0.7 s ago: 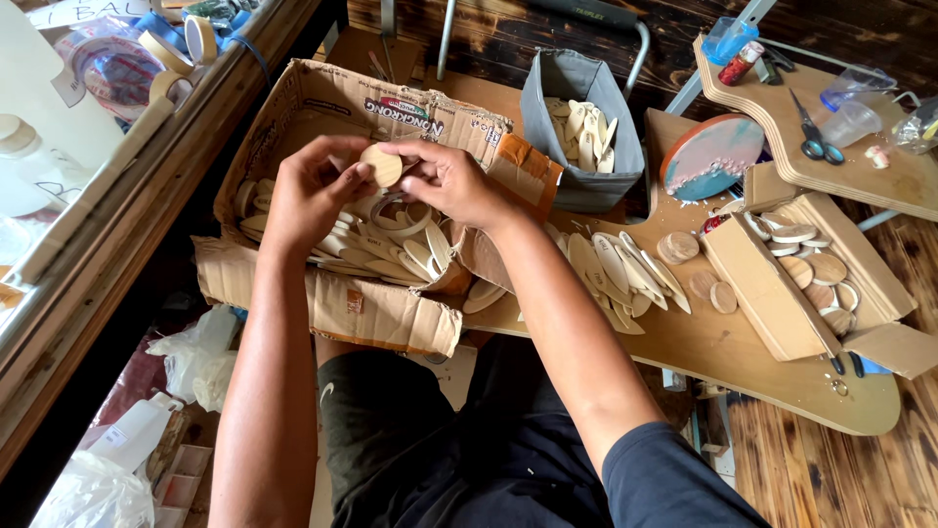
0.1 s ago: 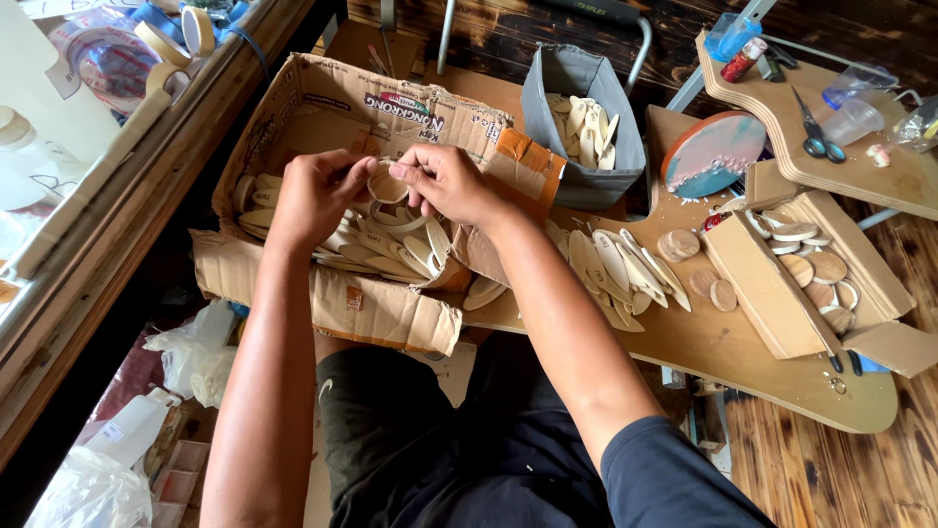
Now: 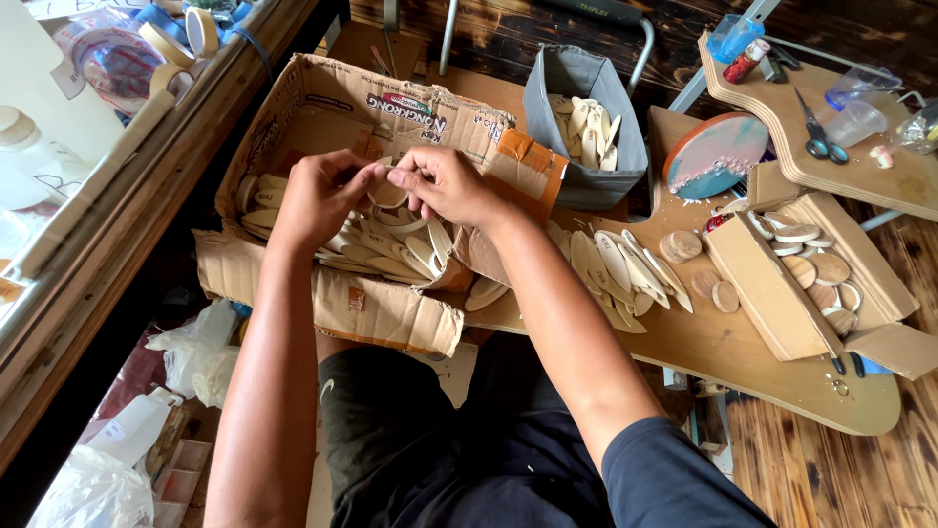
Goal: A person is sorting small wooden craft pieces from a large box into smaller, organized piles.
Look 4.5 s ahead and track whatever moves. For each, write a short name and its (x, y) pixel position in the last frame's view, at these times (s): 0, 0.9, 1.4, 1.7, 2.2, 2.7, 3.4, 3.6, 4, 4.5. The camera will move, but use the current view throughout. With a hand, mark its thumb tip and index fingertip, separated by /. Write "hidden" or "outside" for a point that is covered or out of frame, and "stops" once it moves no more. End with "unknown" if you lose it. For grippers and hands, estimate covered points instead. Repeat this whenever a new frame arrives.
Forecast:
round wooden disc with white taped rim: (387, 186) (394, 177) (391, 163) (388, 173) (384, 175) (383, 172) (387, 170) (385, 174) (388, 177) (535, 169)
right hand: (392, 171)/(395, 182) (402, 157)/(405, 178) (404, 155)/(403, 173) (401, 168)/(403, 184) (393, 172)/(384, 177) (397, 167)/(390, 173) (396, 159)/(393, 146) (393, 169)/(391, 155) (400, 172)/(393, 157) (558, 182)/(560, 158)

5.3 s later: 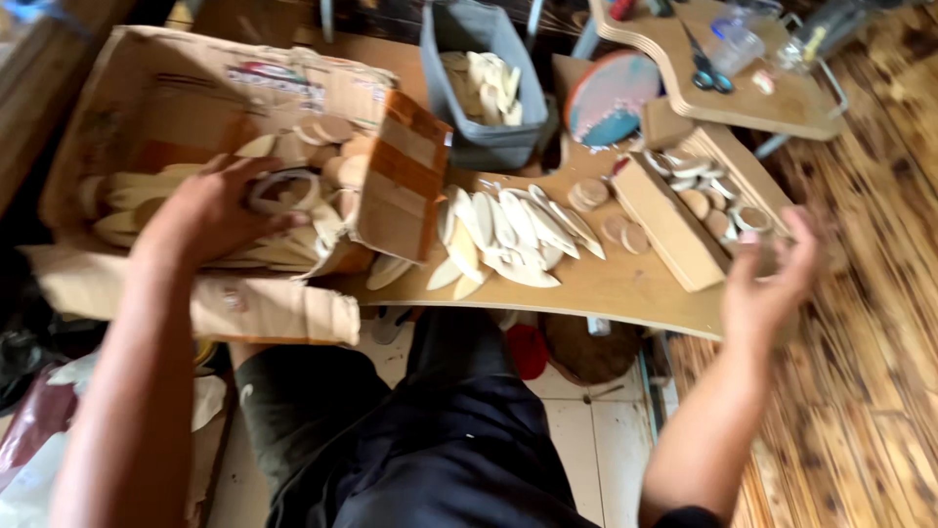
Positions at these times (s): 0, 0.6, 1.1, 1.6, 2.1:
thin roll of white tape: (284, 192) (248, 174) (216, 159) stops
left hand: (307, 222)/(284, 155) (261, 166)/(254, 135) (332, 135)/(328, 133) (309, 161)/(325, 165) (290, 159)/(298, 150)
right hand: (756, 237)/(784, 213) (666, 291)/(668, 274) (659, 297)/(662, 282) (384, 210)/(373, 175) (301, 144)/(301, 143)

